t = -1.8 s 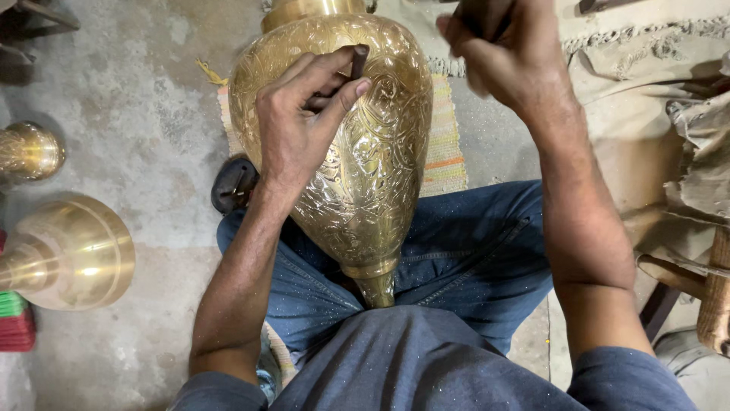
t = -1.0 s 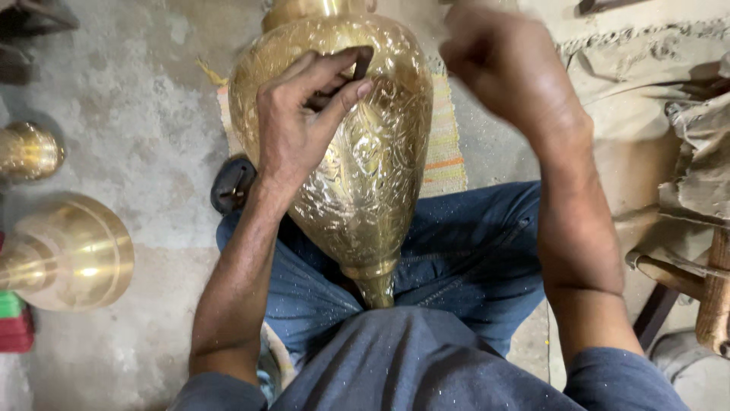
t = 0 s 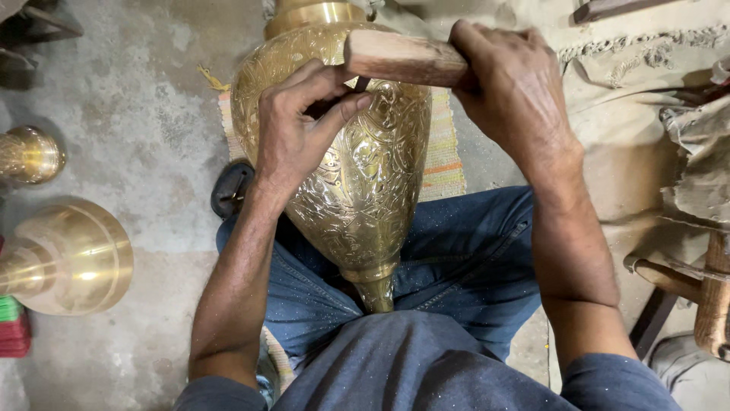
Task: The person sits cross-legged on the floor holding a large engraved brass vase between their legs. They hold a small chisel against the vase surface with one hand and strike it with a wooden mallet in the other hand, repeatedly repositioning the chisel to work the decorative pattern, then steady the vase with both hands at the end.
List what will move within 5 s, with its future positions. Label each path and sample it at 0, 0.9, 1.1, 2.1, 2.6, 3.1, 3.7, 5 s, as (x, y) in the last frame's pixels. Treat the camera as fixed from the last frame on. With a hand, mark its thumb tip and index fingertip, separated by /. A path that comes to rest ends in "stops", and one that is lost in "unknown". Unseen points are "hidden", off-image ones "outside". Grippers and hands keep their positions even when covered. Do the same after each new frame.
small metal chisel: (363, 81) (365, 82) (366, 81) (367, 86) (346, 58) (349, 76) (350, 73) (361, 70)
wooden block mallet: (417, 60) (505, 38) (439, 48) (422, 79) (422, 79) (425, 50) (430, 32) (445, 34)
left hand: (366, 98)/(356, 77) (362, 107)/(356, 77) (363, 105)/(359, 76) (365, 111)/(363, 77) (345, 77)/(339, 45) (350, 97)/(342, 67) (351, 95)/(345, 64) (358, 97)/(356, 61)
right hand: (457, 57)/(468, 53) (467, 63)/(470, 49) (474, 69)/(480, 42) (452, 89)/(472, 85) (454, 99)/(460, 86) (460, 68)/(468, 57) (456, 56)/(474, 28) (442, 71)/(457, 65)

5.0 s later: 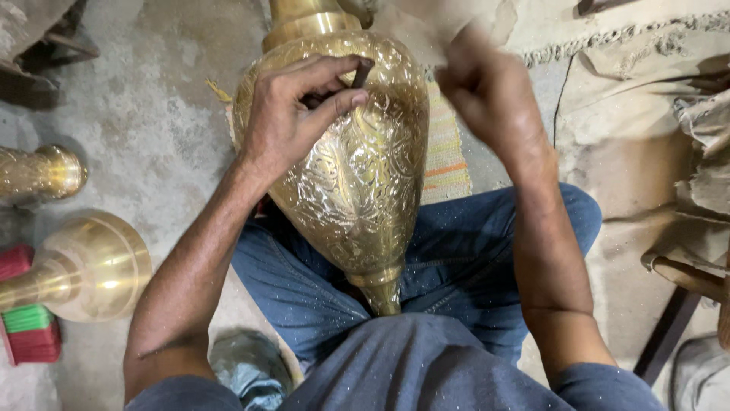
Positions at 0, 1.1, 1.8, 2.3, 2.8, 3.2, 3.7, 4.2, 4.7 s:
small metal chisel: (362, 75) (363, 76) (365, 78) (367, 80) (371, 77) (370, 77) (372, 79) (375, 81) (375, 85)
wooden block mallet: (445, 34) (423, 65) (427, 70) (429, 70) (443, 70) (510, 50) (519, 47) (505, 54) (442, 91)
left hand: (359, 102)/(355, 66) (361, 102)/(360, 68) (363, 103)/(365, 69) (361, 105)/(366, 69) (363, 103)/(368, 66) (362, 103)/(368, 71) (364, 105)/(369, 68) (365, 108)/(372, 75) (367, 109)/(377, 76)
right hand: (444, 71)/(458, 65) (458, 84)/(466, 64) (455, 91)/(466, 69) (453, 83)/(468, 76) (460, 87)/(471, 72) (457, 86)/(469, 76) (477, 87)/(479, 78) (456, 100)/(475, 87) (459, 104)/(473, 96)

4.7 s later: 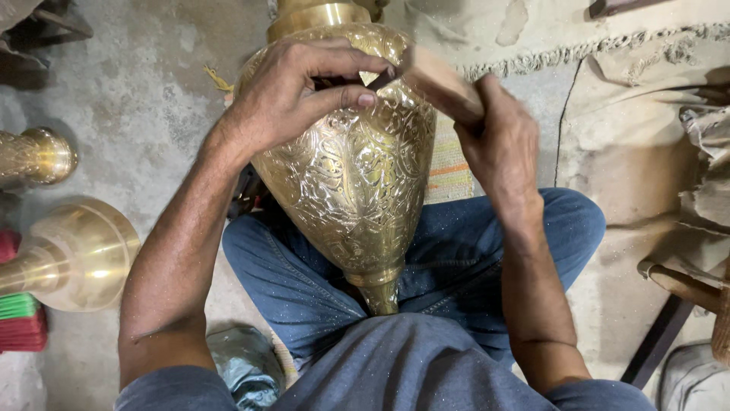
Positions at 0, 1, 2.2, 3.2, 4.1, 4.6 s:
small metal chisel: (381, 80) (331, 14) (374, 56) (372, 56) (378, 57) (380, 61)
wooden block mallet: (447, 89) (438, 76) (452, 11) (529, 27) (442, 52) (439, 49)
left hand: (373, 105)/(383, 71) (338, 37)/(337, 1) (368, 91)/(365, 57) (369, 85)/(372, 45) (367, 81)/(372, 46) (371, 88)/(371, 48)
right hand: (464, 103)/(479, 96) (461, 109)/(472, 91) (462, 55)/(480, 20) (493, 20)/(490, 20) (460, 71)/(469, 60) (464, 77)/(477, 56)

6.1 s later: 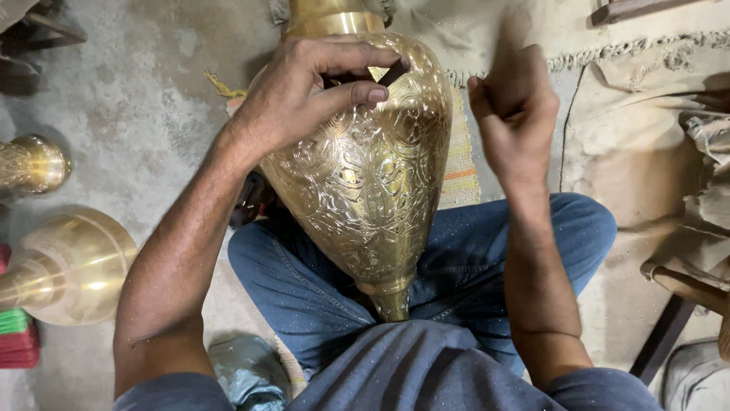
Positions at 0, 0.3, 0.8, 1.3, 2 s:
small metal chisel: (394, 73) (395, 72) (391, 58) (257, 143) (261, 159)
wooden block mallet: (510, 57) (508, 56) (458, 70) (488, 75) (445, 41)
left hand: (381, 99)/(392, 61) (382, 99)/(393, 62) (379, 82)/(387, 48) (267, 140)/(260, 122) (268, 161)/(260, 150)
right hand: (475, 87)/(487, 75) (475, 93)/(496, 88) (476, 96)/(486, 88) (461, 45)/(458, 55) (422, 28)/(403, 57)

